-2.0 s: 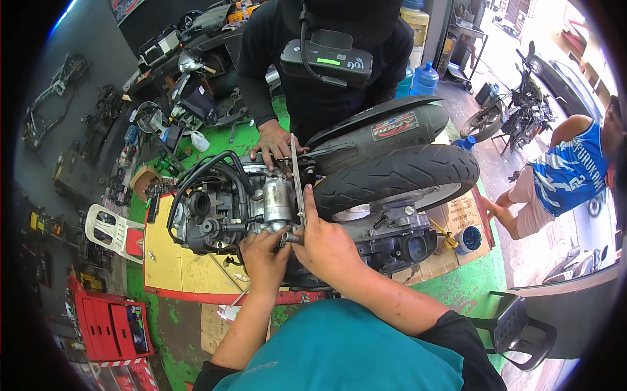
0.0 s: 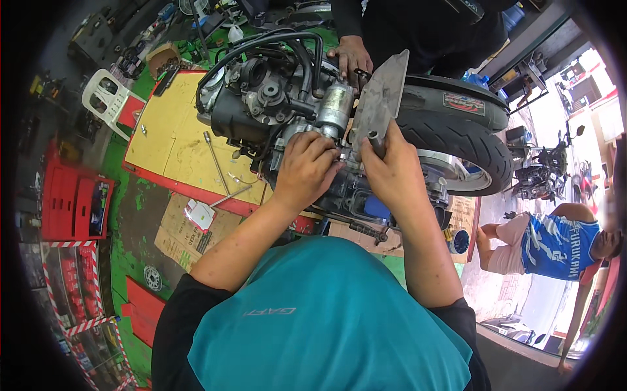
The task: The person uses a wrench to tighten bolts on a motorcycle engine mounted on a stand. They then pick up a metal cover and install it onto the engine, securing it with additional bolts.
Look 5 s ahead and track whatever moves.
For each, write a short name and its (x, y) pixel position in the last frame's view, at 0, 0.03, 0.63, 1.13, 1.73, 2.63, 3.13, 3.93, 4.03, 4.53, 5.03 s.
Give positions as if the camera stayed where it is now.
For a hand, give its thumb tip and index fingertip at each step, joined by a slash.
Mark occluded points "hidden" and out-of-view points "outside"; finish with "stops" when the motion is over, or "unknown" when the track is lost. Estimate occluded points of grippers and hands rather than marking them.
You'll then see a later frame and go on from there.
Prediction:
metal socket wrench: (376, 144) (376, 145) (392, 164) (419, 244) (338, 195) (331, 203) (338, 193) (335, 198) (335, 192) (326, 199) (324, 194)
left hand: (336, 166)/(337, 152) (337, 166)/(337, 152) (331, 167)/(333, 152) (332, 166)/(344, 156) (328, 166)/(345, 155) (311, 185)/(325, 170) (323, 172)/(338, 139) (315, 195)/(322, 189) (317, 195)/(323, 187) (330, 192)/(325, 205) (328, 187)/(318, 199)
right hand: (364, 142)/(376, 125) (365, 141)/(374, 130) (375, 174)/(393, 150) (393, 248)/(387, 249) (335, 209)/(341, 210) (332, 205)/(326, 202) (330, 207)/(333, 212) (334, 209)/(327, 214) (331, 206)/(320, 212) (335, 204)/(316, 210) (311, 224)/(313, 227)

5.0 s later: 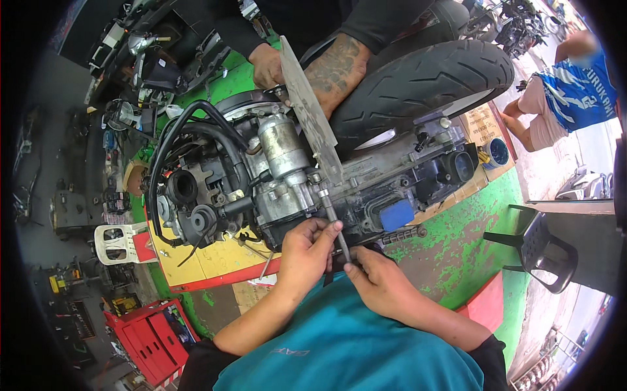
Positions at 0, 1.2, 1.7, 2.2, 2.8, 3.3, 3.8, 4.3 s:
metal socket wrench: (338, 230) (352, 233) (354, 238) (355, 234) (357, 226) (363, 227) stops
left hand: (336, 222)/(336, 236) (355, 227)/(356, 242) (355, 228)/(355, 239) (359, 230)/(352, 242) (361, 229)/(356, 243) stops
right hand: (345, 268)/(349, 265) (373, 258)/(355, 268) (376, 249)/(365, 281) (368, 252)/(348, 267) (372, 249)/(356, 275) (360, 261)/(370, 258) (378, 249)/(374, 259) (373, 258)/(376, 258)

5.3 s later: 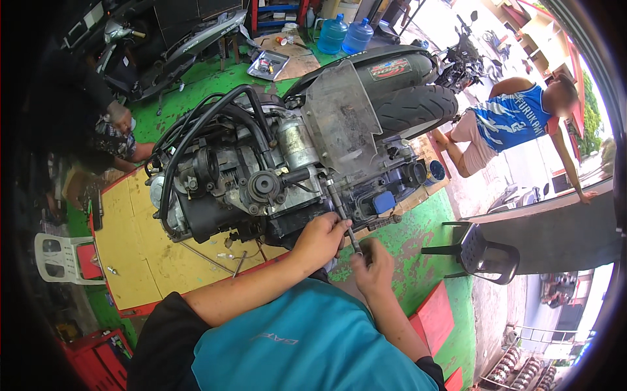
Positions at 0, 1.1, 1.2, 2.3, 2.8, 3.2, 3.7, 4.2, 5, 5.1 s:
metal socket wrench: (346, 224) (326, 230) (329, 230) (336, 225) (327, 233) (330, 229) (338, 234) (335, 234) (344, 235) (342, 234)
left hand: (350, 219)/(342, 235) (339, 252)/(338, 245) (336, 254)/(335, 248) (345, 264)/(345, 246) (332, 259)/(321, 249) (338, 250)/(330, 248) (344, 248)/(338, 240) (338, 250)/(325, 242) (351, 240)/(335, 235) (350, 240)/(330, 235)
right hand: (360, 243)/(356, 250) (347, 250)/(342, 256) (363, 255)/(355, 258) (352, 239)/(340, 219) (346, 239)/(332, 224) (340, 233)/(333, 222) (337, 229)/(330, 219) (342, 224)/(332, 209) (342, 225)/(332, 213) (340, 226)/(332, 215)

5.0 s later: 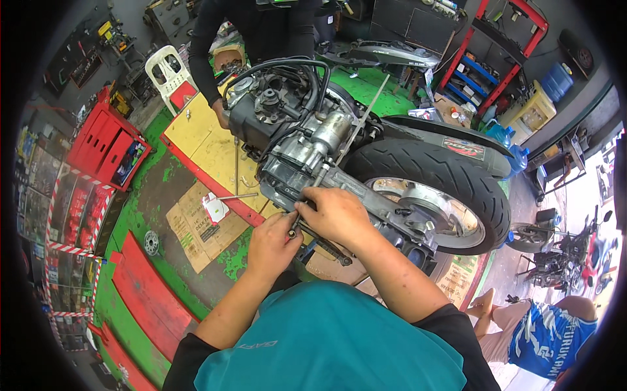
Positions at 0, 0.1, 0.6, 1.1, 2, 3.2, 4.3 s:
left hand: (299, 230)/(294, 214) (300, 233)/(294, 213) (295, 236)/(300, 222) (297, 239)/(302, 221) (296, 242)/(295, 227) (289, 232)/(285, 219) (284, 232)/(281, 219)

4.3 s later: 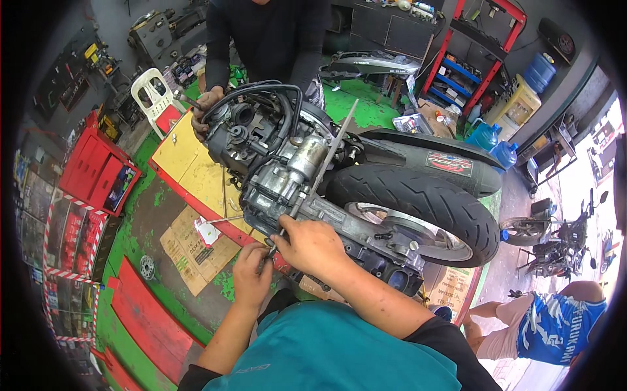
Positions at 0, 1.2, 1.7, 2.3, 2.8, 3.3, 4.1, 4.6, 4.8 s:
left hand: (270, 259)/(265, 247) (272, 250)/(266, 239) (272, 253)/(265, 241) (281, 256)/(281, 249) (284, 258)/(284, 240) (267, 251)/(266, 236) (274, 249)/(272, 255) (280, 247)/(276, 250) (247, 243)/(288, 263)

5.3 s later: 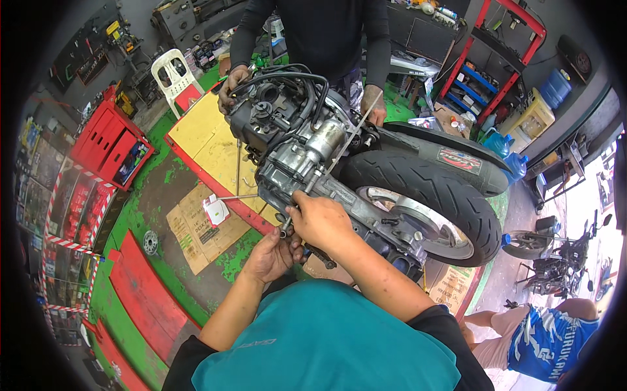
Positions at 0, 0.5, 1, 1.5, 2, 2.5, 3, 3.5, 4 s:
metal socket wrench: (288, 224) (287, 218) (288, 210) (294, 214) (290, 212) (289, 225) (248, 265) (220, 239) (211, 201)
left hand: (269, 224)/(295, 231) (289, 234)/(284, 223) (281, 229)/(279, 217) (287, 222)/(297, 227) (287, 226)/(288, 219) (286, 236)/(293, 233) (246, 276)/(249, 274) (222, 255)/(224, 249) (181, 256)/(182, 250)
right hand: (290, 209)/(300, 205) (290, 214)/(297, 206) (292, 217)/(297, 203) (289, 216)/(301, 205) (290, 211)/(302, 203) (290, 213)/(304, 202) (297, 208)/(307, 194) (225, 237)/(238, 235) (207, 208)/(210, 213)

